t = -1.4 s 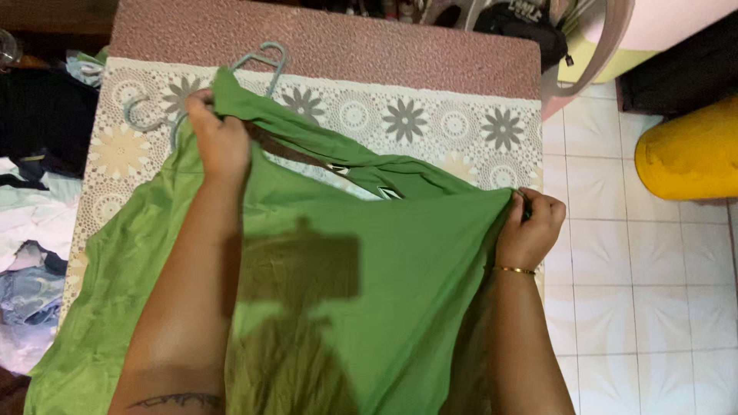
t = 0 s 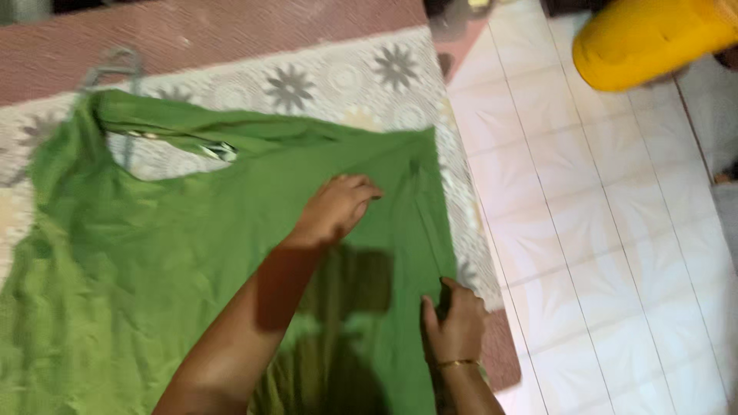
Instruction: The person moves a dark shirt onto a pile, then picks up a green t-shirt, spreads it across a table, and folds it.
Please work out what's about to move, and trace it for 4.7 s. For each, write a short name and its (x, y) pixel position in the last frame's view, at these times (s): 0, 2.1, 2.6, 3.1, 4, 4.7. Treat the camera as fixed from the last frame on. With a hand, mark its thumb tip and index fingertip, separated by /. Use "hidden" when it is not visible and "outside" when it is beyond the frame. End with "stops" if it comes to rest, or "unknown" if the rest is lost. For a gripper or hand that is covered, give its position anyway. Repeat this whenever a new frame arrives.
green long-sleeved shirt: (225, 271) (297, 310) (296, 315) (277, 295) (243, 317) (218, 323)
left hand: (362, 198)/(377, 190) (412, 136)/(412, 128) (389, 158)/(388, 144) (327, 112)/(329, 105) (106, 220)/(89, 195) outside
right hand: (427, 295)/(447, 277) outside (467, 191)/(487, 166) (465, 169)/(458, 164) (347, 171)/(344, 142) (140, 176)/(151, 171)

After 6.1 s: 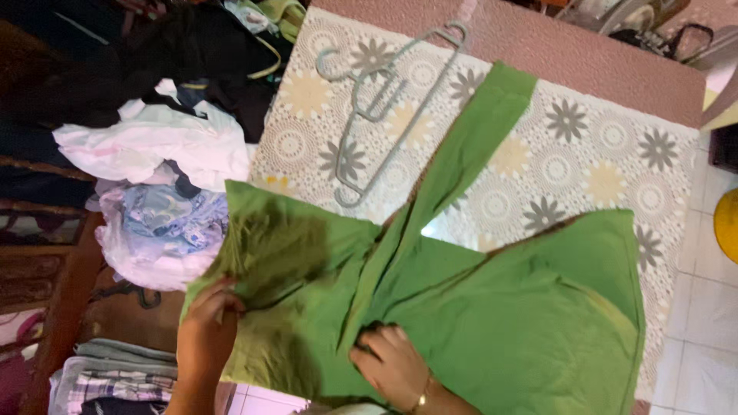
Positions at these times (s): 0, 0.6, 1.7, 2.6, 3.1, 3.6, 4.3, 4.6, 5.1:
green long-sleeved shirt: (409, 311) (415, 328) (451, 346) (445, 355) (454, 350) (463, 317) (473, 309) (456, 305) (446, 310)
left hand: (227, 304)/(235, 301) (423, 299)/(433, 277) (428, 358)/(456, 330) (495, 303)/(498, 283) (500, 267)/(487, 256) (502, 220)/(489, 210) (364, 279)/(373, 269) (278, 202)/(264, 185) (261, 171)/(244, 172)
right hand: (362, 365)/(355, 354) (571, 254)/(552, 217) outside/(629, 394) (649, 346)/(664, 345) (676, 312)/(682, 317) (686, 248)/(695, 253) (545, 240)/(571, 211) (468, 201)/(473, 190) (478, 182)/(489, 184)

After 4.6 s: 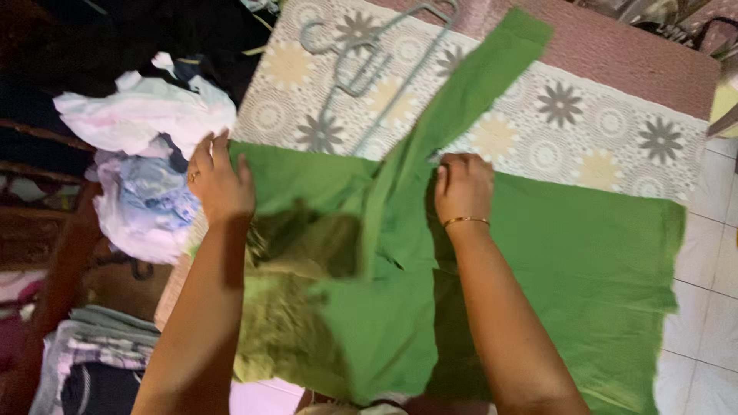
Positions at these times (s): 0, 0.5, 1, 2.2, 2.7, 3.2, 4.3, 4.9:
green long-sleeved shirt: (421, 277) (409, 280) (403, 266) (404, 275) (411, 271) (409, 276) (408, 271) (409, 268)
left hand: (246, 160)/(232, 142) (232, 130)/(215, 131) (288, 244)/(280, 210) (301, 264)/(308, 245) (284, 272)/(297, 265) (318, 290)/(338, 269) (330, 271)/(346, 253) (344, 294)/(341, 273)
right hand: (441, 173)/(447, 163) (452, 154)/(465, 157) (408, 231)/(426, 205) (427, 252)/(413, 239) (437, 323)/(439, 313) (449, 248)/(463, 230) (576, 273)/(599, 266) (587, 300)/(620, 302)

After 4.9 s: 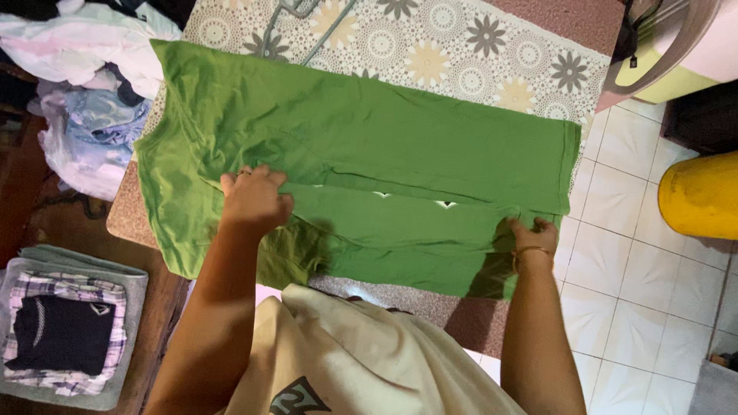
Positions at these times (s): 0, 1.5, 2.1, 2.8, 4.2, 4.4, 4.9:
green long-sleeved shirt: (352, 184) (364, 170) (354, 174) (337, 177) (352, 193) (343, 193) (353, 194)
left hand: (283, 199)/(282, 181) (241, 93)/(245, 79) (208, 102)/(220, 81) (202, 96)/(218, 64) (347, 153)/(350, 111) (368, 160)/(377, 109) (368, 147)/(395, 111)
right hand: (516, 219)/(544, 222) (539, 158)/(551, 150) (363, 151)/(382, 120) (398, 128)/(400, 116) (528, 185)/(544, 176) (559, 185)/(593, 186) (560, 172)/(574, 171)

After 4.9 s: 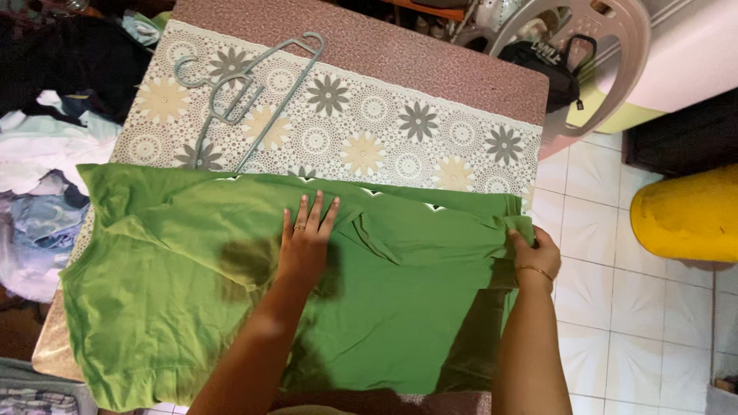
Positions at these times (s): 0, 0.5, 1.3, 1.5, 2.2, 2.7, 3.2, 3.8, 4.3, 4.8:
green long-sleeved shirt: (306, 282) (312, 282) (319, 280) (313, 277) (308, 274) (307, 273) (320, 269) (293, 270) (311, 274) (311, 278)
left hand: (314, 235)/(335, 199) (309, 239)/(337, 201) (277, 185)/(268, 167) (275, 188)/(276, 174) (279, 203)/(264, 168) (162, 211)/(151, 174) (147, 201)/(154, 186) (153, 204)/(155, 193) (266, 280)/(288, 247) (259, 279)/(281, 272)
right hand: (511, 232)/(525, 228) (574, 213)/(580, 207) (567, 198)/(566, 206) (570, 195)/(574, 200) (563, 200)/(585, 202) (279, 284)/(277, 242) (269, 272)/(268, 263) (289, 283)/(279, 273) (432, 237)/(431, 226) (448, 241)/(444, 233)

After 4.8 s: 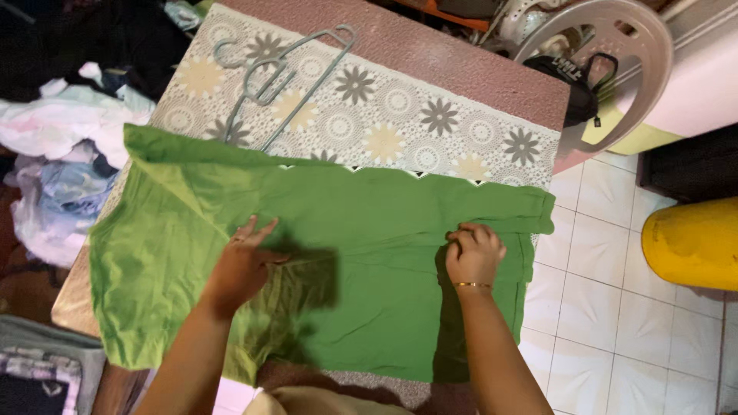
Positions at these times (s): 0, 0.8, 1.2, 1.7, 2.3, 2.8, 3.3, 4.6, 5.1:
green long-sleeved shirt: (317, 265) (320, 273) (310, 269) (322, 269) (320, 266) (317, 264) (321, 258) (318, 230) (335, 227)
left hand: (267, 261)/(289, 256) (399, 252)/(390, 190) (448, 257)/(455, 224) (350, 203)/(356, 194) (361, 214)/(366, 200) (357, 194)/(359, 176) (351, 183)/(324, 168) (192, 331)/(146, 315) (207, 358)/(215, 346)
right hand: (455, 242)/(453, 235) (533, 223)/(556, 224) (560, 217)/(568, 227) (399, 217)/(410, 212) (367, 229)/(381, 202) (457, 208)/(467, 195) (450, 194)/(468, 195) (307, 337)/(311, 300) (278, 339)/(298, 335)

